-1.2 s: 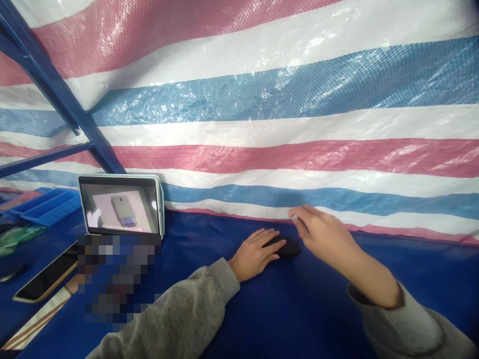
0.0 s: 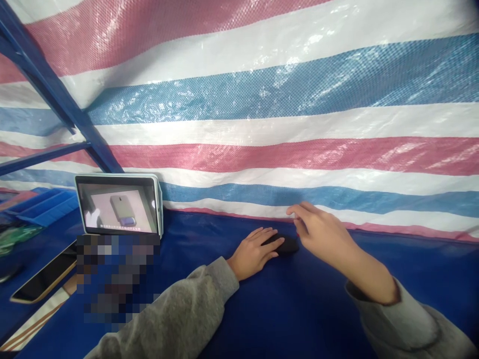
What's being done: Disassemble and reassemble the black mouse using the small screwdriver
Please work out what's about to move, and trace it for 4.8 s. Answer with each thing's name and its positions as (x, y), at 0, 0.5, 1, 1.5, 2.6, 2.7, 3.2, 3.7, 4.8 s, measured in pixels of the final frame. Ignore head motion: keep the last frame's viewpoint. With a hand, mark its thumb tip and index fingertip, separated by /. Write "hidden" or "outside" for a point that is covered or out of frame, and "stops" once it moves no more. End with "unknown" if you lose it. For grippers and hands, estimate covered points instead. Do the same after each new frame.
black computer mouse (base): (283, 244) (283, 243) (279, 243) (275, 241) (276, 255) stops
black mouse top shell: hidden hidden hidden hidden (278, 239) (279, 238) (275, 232) (276, 229) (277, 226)
green and brown circuit board: hidden hidden hidden hidden (277, 252) (277, 252) (277, 252) (277, 252) (283, 239)
small red and clear screwdriver: (294, 217) (300, 221) (289, 269) (283, 280) stops
right hand: (299, 219)/(289, 216) (304, 217)/(292, 214) (303, 265)/(282, 255) (289, 263)/(281, 256) (291, 245)/(286, 229) (292, 243)/(289, 226) (294, 242)/(288, 230) (296, 241)/(290, 231) (290, 247)/(288, 231)

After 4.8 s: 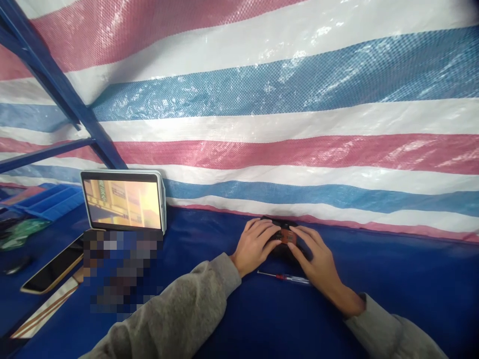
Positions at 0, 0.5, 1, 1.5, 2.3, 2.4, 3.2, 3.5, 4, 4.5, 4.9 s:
green and brown circuit board: (285, 236) (289, 237) (288, 236) (289, 236) (289, 239) (289, 239) (288, 239) (289, 241) (283, 244) stops
left hand: (280, 242)/(282, 230) (281, 244)/(286, 229) (279, 242)/(284, 226) (280, 244)/(285, 226) (281, 245)/(283, 225) (281, 245)/(284, 227) (281, 246)/(283, 230) (288, 257)/(287, 238) (276, 246)/(281, 239) stops
right hand: (292, 245)/(291, 229) (295, 242)/(296, 226) (295, 244)/(295, 226) (295, 245)/(296, 229) (298, 242)/(303, 260) (297, 242)/(303, 261) (295, 246)/(290, 238) (299, 241)/(298, 255) stops

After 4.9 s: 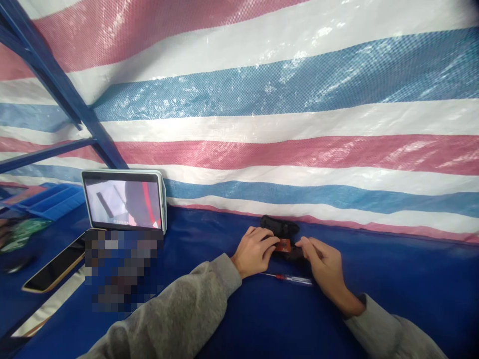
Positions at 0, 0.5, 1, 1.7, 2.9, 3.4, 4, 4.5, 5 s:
black mouse top shell: (280, 225) (281, 229) (282, 229) (286, 234) (286, 247) (286, 247) (285, 247) (286, 247) (285, 244)
left hand: (274, 247)/(281, 243) (275, 249)/(280, 246) (276, 249)/(280, 245) (277, 244)/(281, 222) (281, 263)/(282, 225) (281, 263)/(282, 227) (282, 263)/(283, 229) (282, 263)/(284, 230) (284, 255)/(278, 226)
right hand: (303, 241)/(300, 252) (301, 237)/(298, 230) (298, 237)/(295, 235) (307, 231)/(306, 231) (288, 257)/(281, 237) (287, 257)/(281, 238) (287, 256)/(281, 238) (287, 256)/(281, 238) (292, 253)/(284, 231)

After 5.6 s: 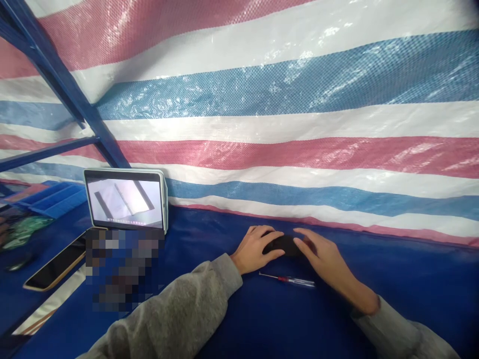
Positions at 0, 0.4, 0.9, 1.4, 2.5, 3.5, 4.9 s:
small red and clear screwdriver: (288, 279) (288, 280) (297, 246) (299, 233) (299, 232) (295, 228) (291, 226)
left hand: (284, 253)/(285, 234) (282, 247)/(286, 234) (275, 239)/(284, 237) (280, 244)/(280, 241) (274, 238)/(278, 236) (268, 229)/(268, 235) (265, 221)/(265, 231)
right hand: (298, 239)/(294, 232) (311, 285)/(308, 283) (302, 241)/(310, 247) (307, 231)/(312, 234) (306, 229)/(313, 235) (306, 226)/(307, 230) (303, 228)/(301, 226)

